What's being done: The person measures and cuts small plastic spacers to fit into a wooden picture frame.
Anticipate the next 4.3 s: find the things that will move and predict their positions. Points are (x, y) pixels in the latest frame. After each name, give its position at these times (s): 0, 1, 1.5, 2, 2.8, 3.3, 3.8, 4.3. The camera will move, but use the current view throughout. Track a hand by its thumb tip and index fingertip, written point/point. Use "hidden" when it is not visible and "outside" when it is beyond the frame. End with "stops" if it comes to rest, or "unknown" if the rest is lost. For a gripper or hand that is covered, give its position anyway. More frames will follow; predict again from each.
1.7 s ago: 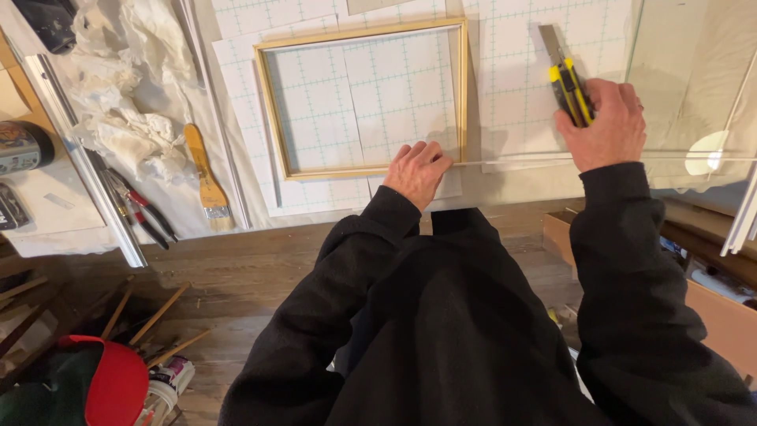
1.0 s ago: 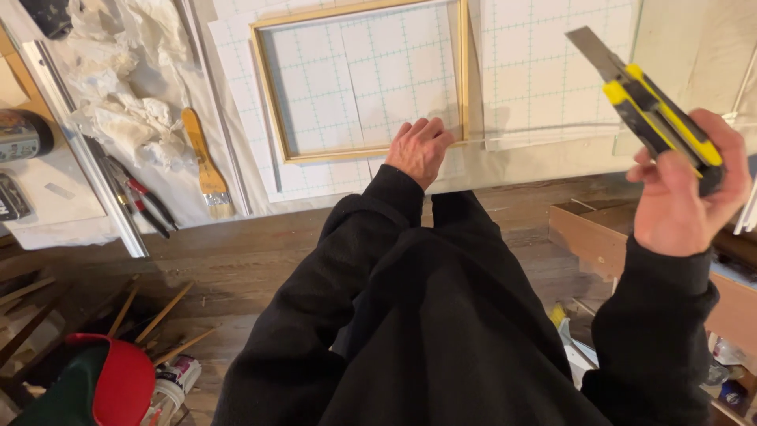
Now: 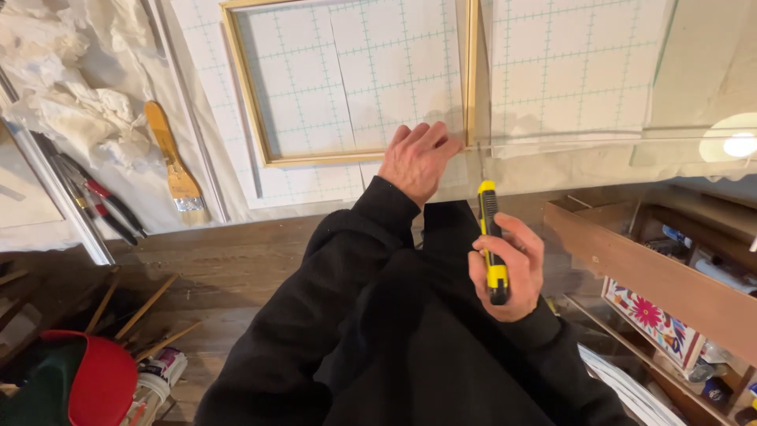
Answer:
yellow and black utility knife: (491, 234) (482, 221) (483, 218) (482, 217) (546, 229) (535, 272) (493, 244) (482, 233)
long plastic spacer strip: (568, 141) (570, 142) (566, 142) (566, 142) (582, 140) (577, 176) (553, 177) (554, 174)
left hand: (440, 155)/(456, 148) (442, 159)/(464, 147) (442, 161)/(464, 148) (441, 161)/(463, 148) (442, 152)/(460, 145) (448, 197)/(462, 181) (441, 203)/(456, 187) (442, 206)/(460, 186)
right hand: (478, 245)/(488, 238) (465, 236)/(479, 219) (466, 235)/(482, 218) (464, 236)/(480, 215) (553, 288)/(570, 236) (527, 305)/(574, 249) (486, 272)/(499, 240) (478, 265)/(489, 226)

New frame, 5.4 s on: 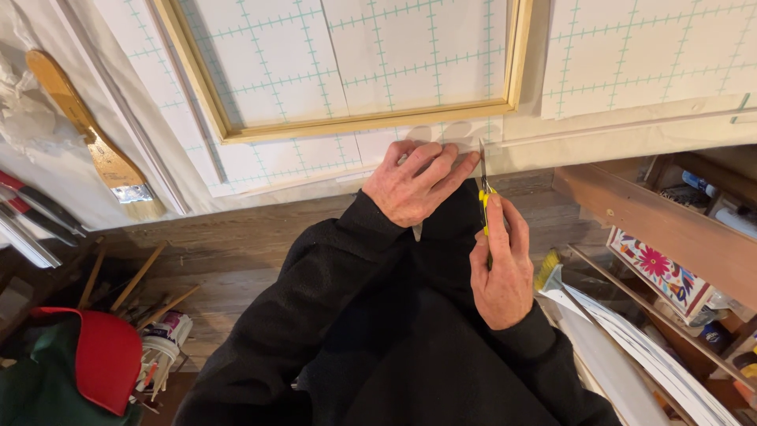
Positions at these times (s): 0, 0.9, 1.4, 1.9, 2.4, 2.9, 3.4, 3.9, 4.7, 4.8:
long plastic spacer strip: (585, 130) (589, 129) (587, 131) (586, 130) (585, 132) (587, 133) (605, 126) (634, 121) (644, 119) (645, 116)
left hand: (446, 183)/(474, 151) (447, 181)/(474, 151) (449, 183)/(473, 153) (450, 182)/(475, 153) (450, 184)/(475, 153) (449, 180)/(475, 151) (447, 182)/(470, 154) (448, 186)/(477, 165) (452, 200)/(495, 178) (452, 198)/(496, 177)
right hand: (482, 238)/(495, 195) (475, 232)/(497, 190) (478, 232)/(504, 195) (477, 227)/(499, 186) (473, 229)/(494, 187) (471, 225)/(492, 184) (468, 220)/(494, 178) (474, 221)/(500, 184) stops

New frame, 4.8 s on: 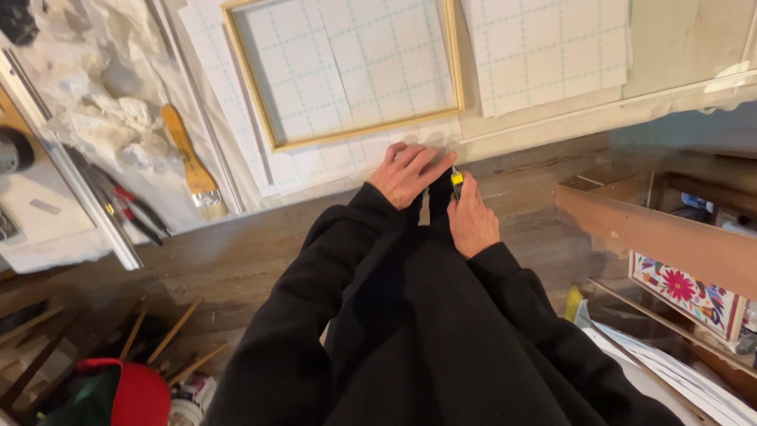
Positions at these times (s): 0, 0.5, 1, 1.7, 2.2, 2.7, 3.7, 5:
yellow and black utility knife: (457, 182) (457, 183) (457, 182) (457, 183) (458, 187) (474, 185) (262, 336) hidden
short white plastic spacer piece: hidden hidden hidden hidden hidden (345, 176) (273, 397) (65, 410)
left hand: (426, 174)/(451, 151) (424, 173)/(450, 152) (423, 176)/(448, 152) (425, 175)/(449, 153) (425, 174)/(448, 154) (421, 161)/(428, 142) (224, 339)/(212, 314) (77, 415)/(55, 405)
right hand: (450, 203)/(466, 172) (449, 201)/(464, 175) (450, 202)/(465, 176) (450, 202)/(464, 176) (450, 202)/(465, 176) (459, 193)/(478, 172) (245, 340)/(200, 316) (81, 407)/outside

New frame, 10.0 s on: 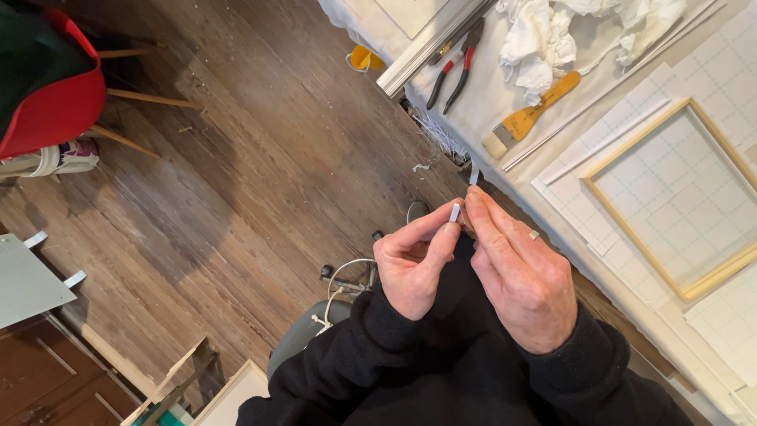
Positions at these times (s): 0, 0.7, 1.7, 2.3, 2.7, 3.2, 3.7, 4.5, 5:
yellow and black utility knife: hidden hidden hidden hidden hidden (513, 259) (510, 260) (473, 288) (470, 289)
short white plastic spacer piece: (454, 213) (452, 216) (448, 216) (445, 215) (446, 213) (456, 226) (398, 224) (384, 241) (385, 242)
left hand: (452, 228)/(455, 202) (452, 231)/(451, 203) (449, 232)/(445, 203) (447, 232)/(442, 204) (448, 231)/(442, 202) (451, 240)/(460, 215) (440, 257)/(432, 237) (403, 277)/(397, 270) (402, 285)/(395, 275)
right hand: (482, 241)/(473, 197) (482, 243)/(468, 200) (471, 234)/(458, 200) (469, 233)/(456, 197) (470, 236)/(452, 200) (481, 222)/(474, 204) (461, 249)/(466, 237) (422, 274)/(423, 265) (424, 276)/(426, 266)

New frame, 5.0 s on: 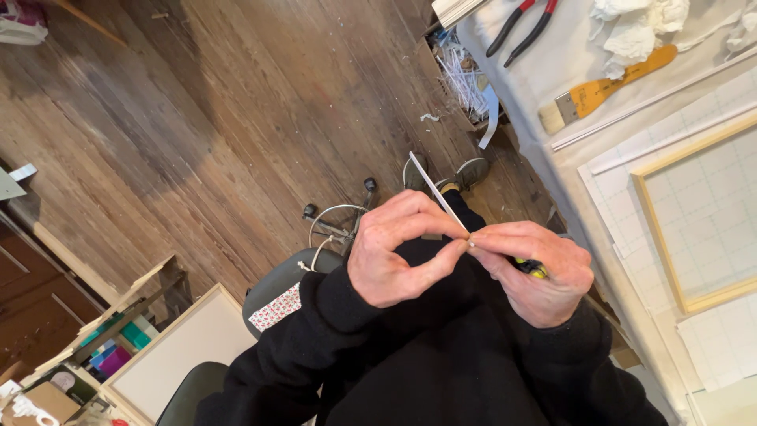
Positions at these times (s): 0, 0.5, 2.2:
yellow and black utility knife: (530, 267) hidden (634, 395)
short white plastic spacer piece: (440, 195) (455, 192) (591, 298)
left hand: (458, 246)/(456, 234) (462, 247)/(460, 236) (473, 66)/(467, 66)
right hand: (475, 243)/(484, 232) (471, 243)/(485, 234) (642, 371)/(637, 373)

